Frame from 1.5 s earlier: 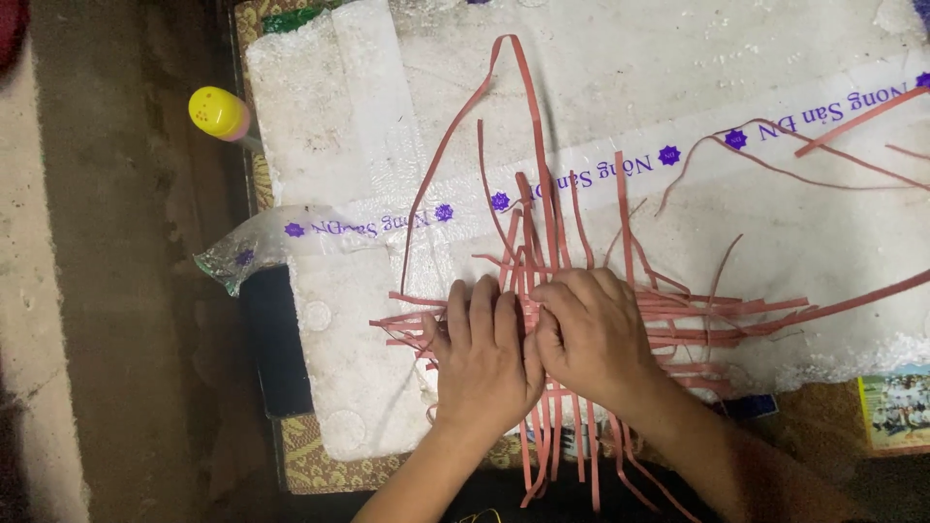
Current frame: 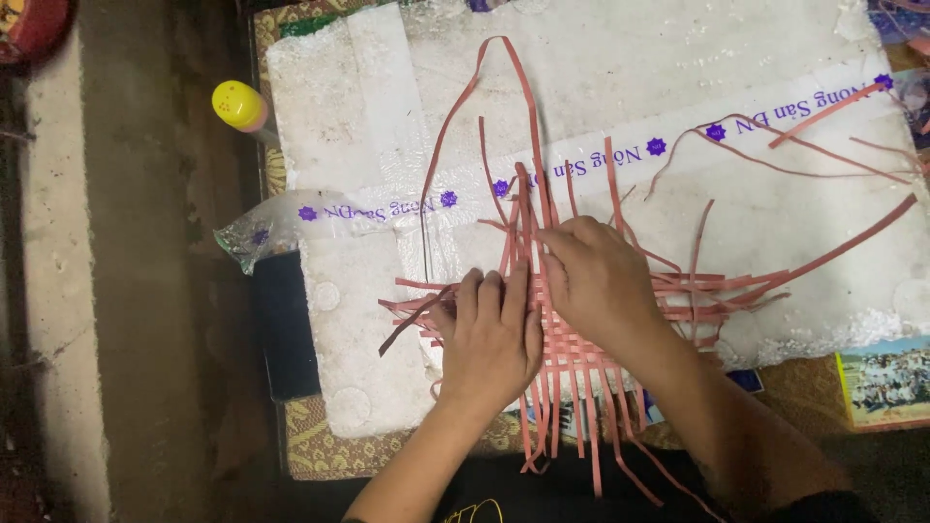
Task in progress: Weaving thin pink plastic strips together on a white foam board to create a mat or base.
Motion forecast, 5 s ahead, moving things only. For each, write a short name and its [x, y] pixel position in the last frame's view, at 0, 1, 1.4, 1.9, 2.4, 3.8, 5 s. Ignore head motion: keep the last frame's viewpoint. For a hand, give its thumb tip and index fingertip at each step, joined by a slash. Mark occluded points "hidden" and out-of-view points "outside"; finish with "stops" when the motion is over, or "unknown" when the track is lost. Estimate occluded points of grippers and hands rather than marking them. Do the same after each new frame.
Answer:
left hand: [533, 313]/[520, 270] [528, 315]/[515, 290] [495, 291]/[495, 274] [489, 280]/[487, 271] [466, 288]/[476, 286] [514, 305]/[507, 264] [522, 297]/[515, 266]
right hand: [549, 254]/[541, 240] [536, 286]/[532, 268] [524, 298]/[535, 267] [519, 298]/[533, 267] [519, 300]/[535, 267] [528, 304]/[545, 270] [533, 289]/[551, 279]

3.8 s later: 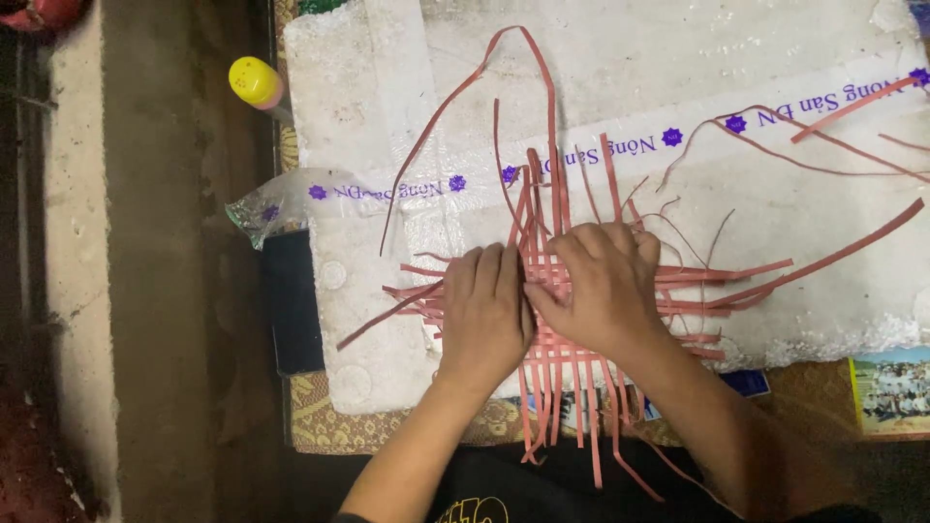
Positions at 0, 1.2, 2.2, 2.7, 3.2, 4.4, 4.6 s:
woven pink plastic strip mat: [559, 311] [559, 301] [568, 305] [568, 302] [569, 301] [581, 304] [585, 304]
left hand: [518, 288]/[513, 247] [527, 281]/[521, 250] [549, 284]/[551, 257] [557, 286]/[559, 255] [564, 284]/[562, 255] [571, 291]/[583, 261] [572, 291]/[584, 265]
right hand: [532, 289]/[551, 255] [538, 273]/[557, 264] [588, 265]/[584, 247] [586, 263]/[579, 253] [593, 266]/[582, 259] [624, 261]/[604, 257] [627, 261]/[604, 260]

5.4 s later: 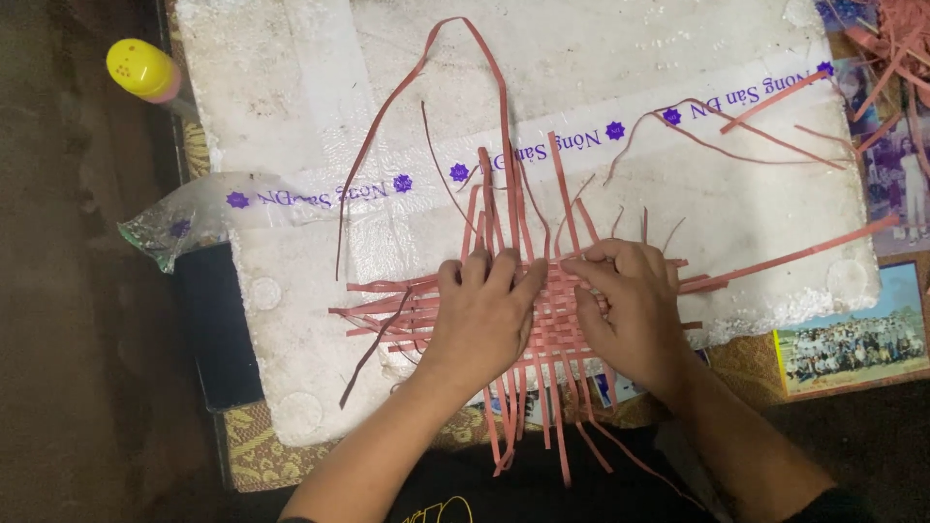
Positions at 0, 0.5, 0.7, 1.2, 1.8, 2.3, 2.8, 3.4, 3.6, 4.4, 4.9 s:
woven pink plastic strip mat: [541, 311] [550, 314] [555, 318] [553, 323] [525, 334] [615, 314] [526, 292] [514, 281] [509, 281] stops
left hand: [528, 297]/[540, 271] [546, 302]/[546, 268] [551, 308]/[551, 270] [537, 319]/[559, 277] [454, 330]/[426, 337] [525, 421]/[525, 441] [512, 402]/[501, 391] [508, 302]/[484, 288] [513, 299]/[489, 279] [515, 293]/[479, 262] [513, 293]/[480, 260]
right hand: [586, 288]/[566, 266] [592, 355]/[586, 325] [587, 394]/[581, 329] [550, 436]/[573, 356] [582, 446]/[574, 428] [808, 231]/[799, 210] [626, 235]/[623, 225] [541, 285]/[526, 271] [541, 282]/[525, 270] [539, 274]/[520, 252] [533, 273]/[513, 258]

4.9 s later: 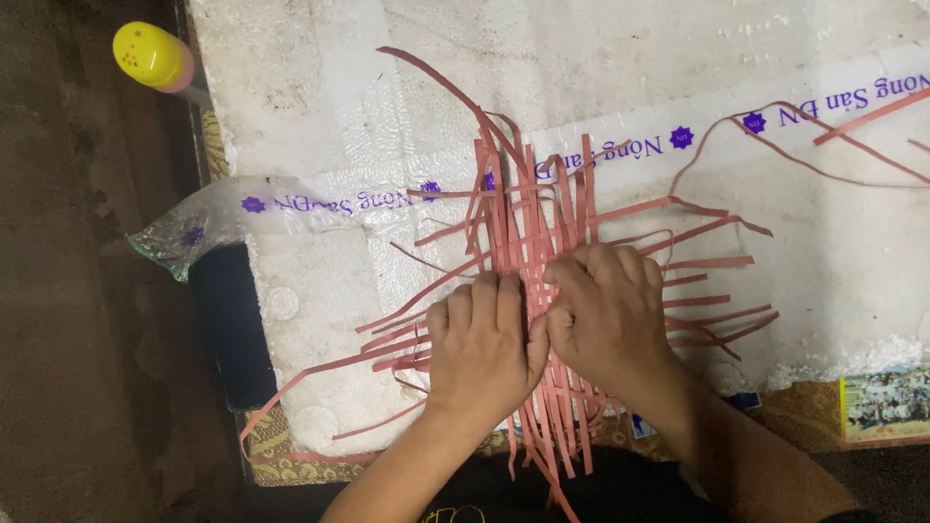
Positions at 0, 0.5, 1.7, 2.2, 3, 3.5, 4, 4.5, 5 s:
woven pink plastic strip mat: [538, 298] [550, 305] [542, 306] [560, 304] [550, 307] [553, 303] [556, 299] [551, 303] [548, 309]
left hand: [546, 318]/[511, 278] [548, 324]/[516, 274] [555, 295]/[524, 276] [568, 297]/[545, 263] [568, 301]/[531, 251] [558, 289]/[524, 233] [560, 287]/[524, 246] [559, 289]/[526, 255] [557, 293]/[524, 258]
right hand: [570, 296]/[547, 278] [598, 271]/[582, 261] [576, 281]/[557, 267] [611, 265]/[592, 256] [596, 237]/[583, 221] [604, 223]/[599, 219] [605, 232]/[597, 232] [605, 240]/[597, 247] [571, 269]/[558, 254]

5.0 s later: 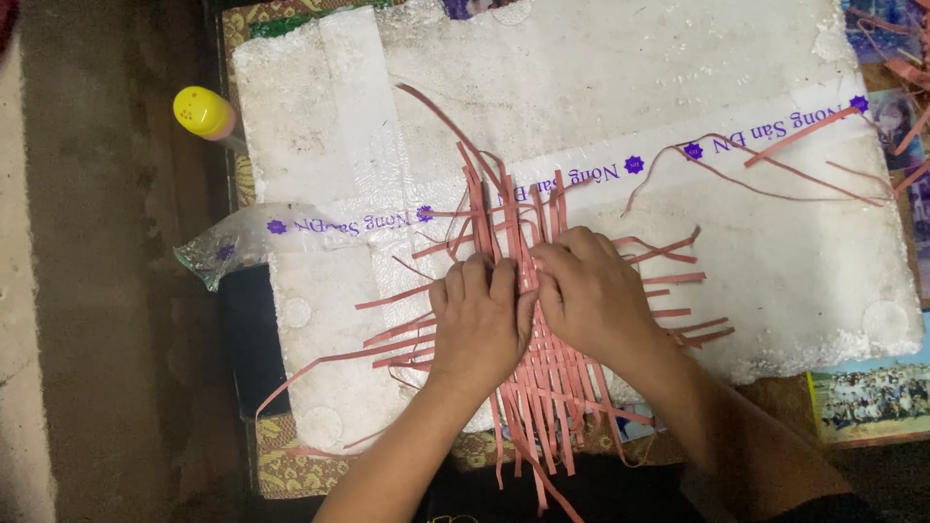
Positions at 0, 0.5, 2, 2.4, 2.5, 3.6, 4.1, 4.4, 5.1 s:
woven pink plastic strip mat: [530, 309] [527, 310] [514, 310] [516, 312] [517, 313] [556, 392] [716, 288] [599, 314] [529, 349]
left hand: [537, 295]/[509, 267] [531, 289]/[509, 266] [498, 308]/[489, 278] [498, 309]/[492, 275] [499, 310]/[494, 276] outside/[490, 472] outside/[466, 472] [546, 497]/[525, 401] [425, 355]/[442, 350]
right hand: [548, 273]/[536, 261] [553, 270]/[539, 266] [520, 284]/[506, 272] [522, 288]/[507, 277] [533, 288]/[519, 270] [638, 300]/[632, 295] [797, 380]/[775, 360] [666, 382]/[648, 374] unknown

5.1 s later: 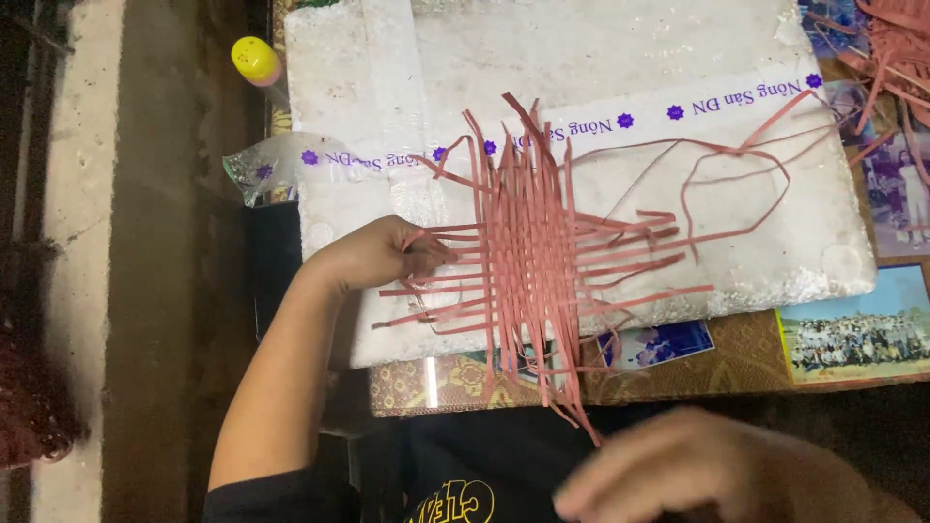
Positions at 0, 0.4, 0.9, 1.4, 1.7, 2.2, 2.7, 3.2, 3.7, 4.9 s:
woven pink plastic strip mat: [530, 261] [531, 253] [530, 241] [534, 237] [533, 239] [533, 239] [536, 243] [535, 242] [535, 246] [541, 248]
left hand: [439, 262]/[453, 264] [425, 261]/[414, 200] [499, 224]/[500, 175] [511, 215]/[502, 179] [513, 220]/[503, 192] [522, 218]/[504, 194] [523, 221]/[503, 202] [525, 222]/[503, 207] [527, 225]/[522, 205] [537, 233]/[529, 208]

